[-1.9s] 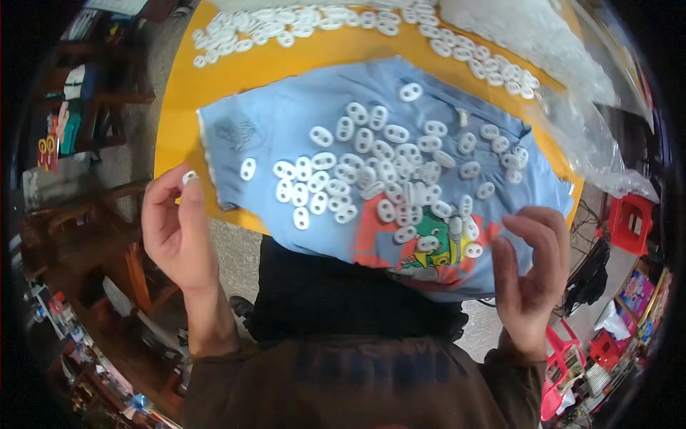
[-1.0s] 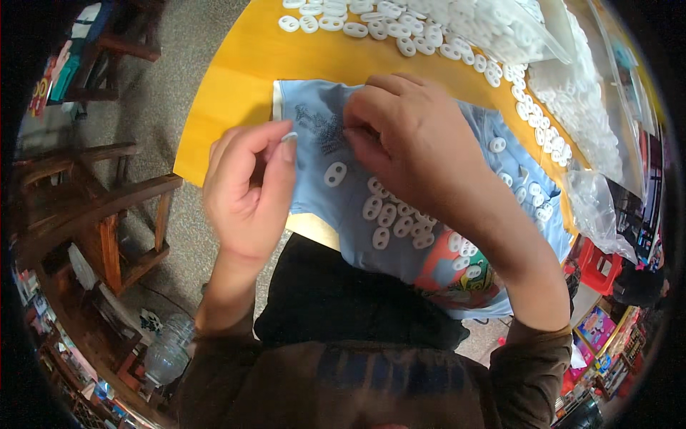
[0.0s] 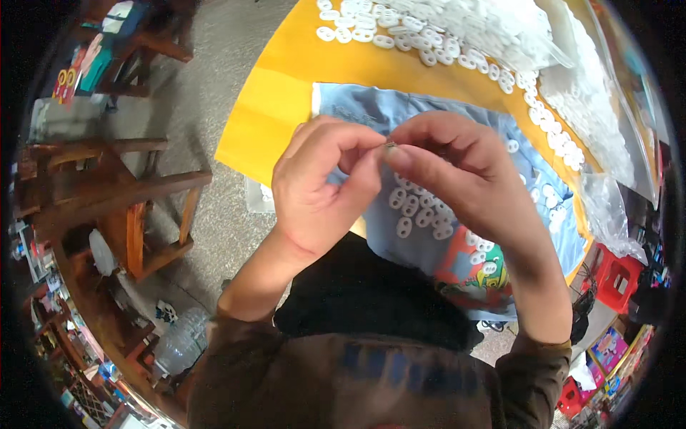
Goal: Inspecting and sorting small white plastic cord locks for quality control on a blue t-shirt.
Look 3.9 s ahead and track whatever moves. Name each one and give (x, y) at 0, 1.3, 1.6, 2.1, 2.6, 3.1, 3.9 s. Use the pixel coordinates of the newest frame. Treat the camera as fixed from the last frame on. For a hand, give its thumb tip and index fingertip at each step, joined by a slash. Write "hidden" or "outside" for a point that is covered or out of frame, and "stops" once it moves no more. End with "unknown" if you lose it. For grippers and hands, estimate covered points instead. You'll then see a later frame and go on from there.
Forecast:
white cord lock inner plunger: (386, 146) (445, 247) (472, 267) (471, 265) (477, 273) stops
small metal spring: (391, 145) (479, 248) (487, 266) (486, 274) hidden hidden hidden
left hand: (371, 152)/(375, 144) (437, 254)/(446, 227) (464, 276)/(469, 246) (460, 271)/(469, 253) (464, 276)/(477, 263) (465, 275)/(477, 264) (464, 283)/(483, 262)
right hand: (406, 150)/(398, 150) (490, 252)/(481, 251) (496, 270)/(489, 268) (496, 276)/(488, 273) (490, 288)/(493, 280) (489, 284)/(500, 273) (488, 288)/(499, 278)

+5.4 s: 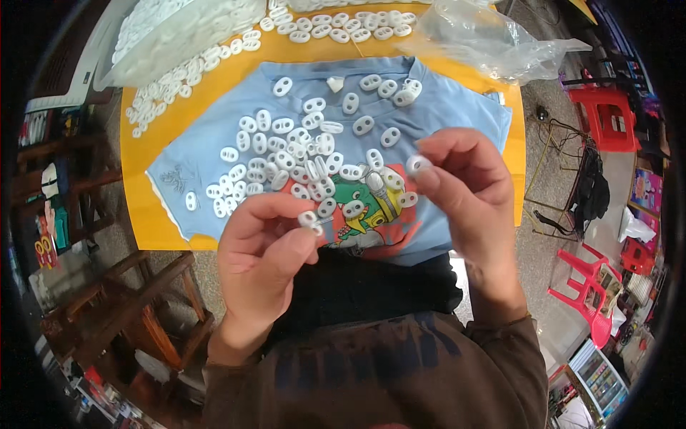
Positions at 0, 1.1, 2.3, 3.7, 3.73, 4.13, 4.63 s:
white cord lock inner plunger: (310, 222) (344, 236) (352, 240) (361, 234) (361, 234) (364, 237) (374, 255)
white two-hole cord lock shell: (418, 166) (375, 216) (374, 225) (363, 223) (364, 223) (367, 224) (374, 243)
left hand: (303, 236)/(297, 205) (338, 238)/(329, 216) (347, 242)/(338, 222) (352, 242)/(348, 206) (352, 242)/(347, 206) (357, 248)/(350, 203) (366, 270)/(353, 234)
right hand: (423, 171)/(425, 150) (391, 218)/(377, 201) (396, 233)/(380, 200) (383, 231)/(367, 207) (383, 231)/(367, 207) (373, 255)/(355, 202) (387, 269)/(354, 225)

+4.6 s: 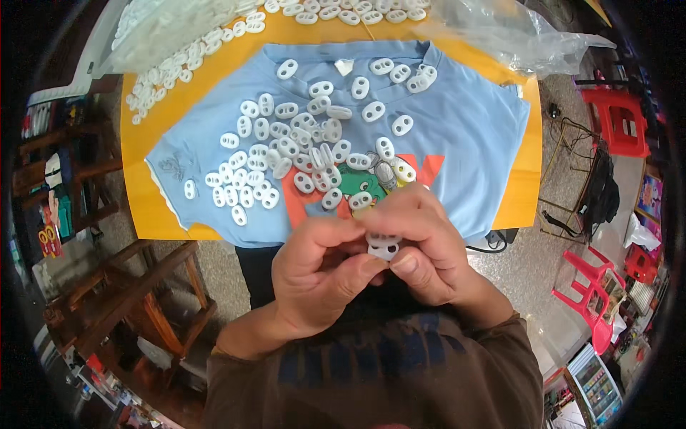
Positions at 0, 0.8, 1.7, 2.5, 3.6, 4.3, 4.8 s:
white cord lock inner plunger: (382, 251) (384, 262) (362, 259) hidden hidden hidden hidden
white two-hole cord lock shell: (383, 240) (384, 257) (362, 255) hidden hidden (429, 85) (463, 129)
left hand: (372, 267)/(359, 227) (378, 282)/(359, 250) (355, 279)/(340, 244) (185, 268)/(175, 264) (360, 132)/(372, 114) (410, 96)/(425, 80) (446, 132)/(457, 122)
right hand: (395, 268)/(361, 218) (396, 283)/(366, 241) (364, 281)/(350, 223) (269, 388)/(266, 386) (440, 182)/(445, 151) (439, 183)/(445, 154) (462, 176)/(476, 131)

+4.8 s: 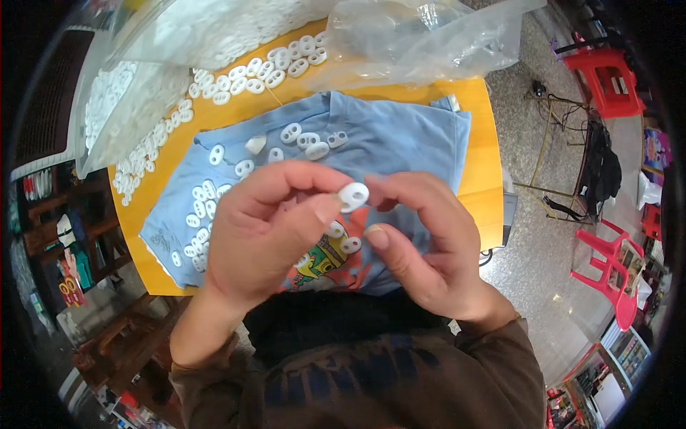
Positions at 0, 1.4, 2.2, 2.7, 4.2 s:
white two-hole cord lock shell: (353, 196) (376, 176) hidden hidden (372, 178)
white cord lock inner plunger: (338, 139) (217, 261) (164, 257) (163, 257) (194, 307)
small metal spring: hidden hidden hidden (178, 230) (206, 310)
left hand: (331, 207)/(346, 189) (219, 268)/(203, 257) (166, 262)/(157, 255) (165, 260)/(155, 255) (192, 311)/(185, 294)
right hand: (371, 235)/(373, 190) (406, 184)/(399, 168) (178, 237)/(173, 232) (181, 226)/(180, 219) (220, 312)/(204, 298)

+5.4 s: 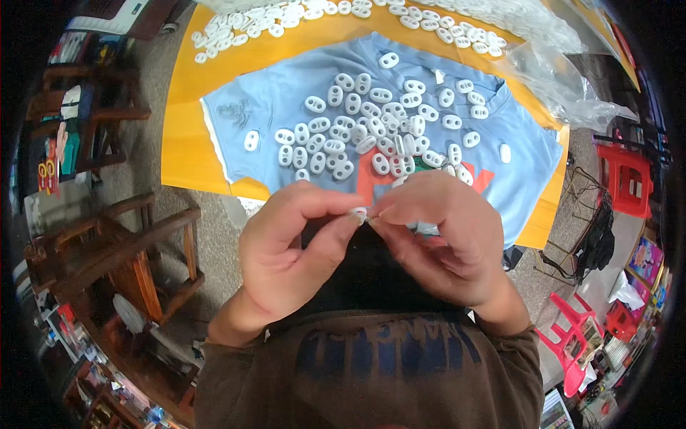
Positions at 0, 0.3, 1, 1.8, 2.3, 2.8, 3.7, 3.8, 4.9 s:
white cord lock inner plunger: (358, 213) (363, 220) (376, 223) (381, 222) (377, 214) (374, 234) (365, 203) (365, 204) (358, 188)
small metal spring: (369, 219) (371, 226) (385, 228) (387, 227) (393, 220) (386, 215) (375, 206) (374, 206) (369, 191)
white two-hole cord lock shell: (474, 197) (474, 197) (474, 197) (474, 197) (474, 197) (474, 197) (467, 198) (466, 198) (491, 182)
left hand: (347, 218)/(352, 202) (353, 225)/(356, 208) (363, 229)/(370, 209) (367, 230)/(370, 210) (370, 225)/(373, 206) (365, 242)/(370, 223) (359, 201)/(360, 196) (359, 200)/(360, 196) (352, 188)/(353, 173)
right hand: (390, 226)/(388, 216) (392, 229)/(388, 224) (400, 230)/(408, 216) (400, 228)/(407, 218) (394, 234)/(400, 218) (392, 244)/(391, 241) (477, 209)/(487, 197) (474, 210)/(484, 197) (465, 212)/(476, 188)

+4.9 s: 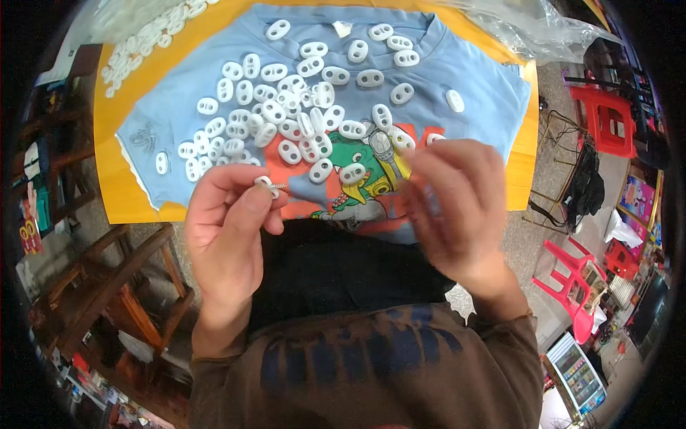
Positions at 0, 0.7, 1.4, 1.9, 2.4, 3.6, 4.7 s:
white cord lock inner plunger: (266, 187) (275, 201) (338, 231) (342, 227) (344, 227) (349, 234) (318, 205)
small metal spring: (279, 187) (292, 202) (352, 230) hidden hidden hidden (338, 203)
white two-hole cord lock shell: (353, 173) (362, 199) (368, 218) (365, 218) (361, 230) (362, 222) (356, 186)
left hand: (257, 188)/(257, 171) (265, 201)/(268, 180) (329, 237)/(325, 210) (336, 234)/(332, 209) (339, 238)/(337, 215) (343, 242)/(337, 206) (316, 207)/(308, 192)
right hand: (412, 185)/(416, 154) (368, 213)/(364, 189) (386, 212)/(356, 185) (374, 232)/(369, 193) (368, 246)/(365, 201) (381, 231)/(367, 197) (376, 188)/(352, 168)

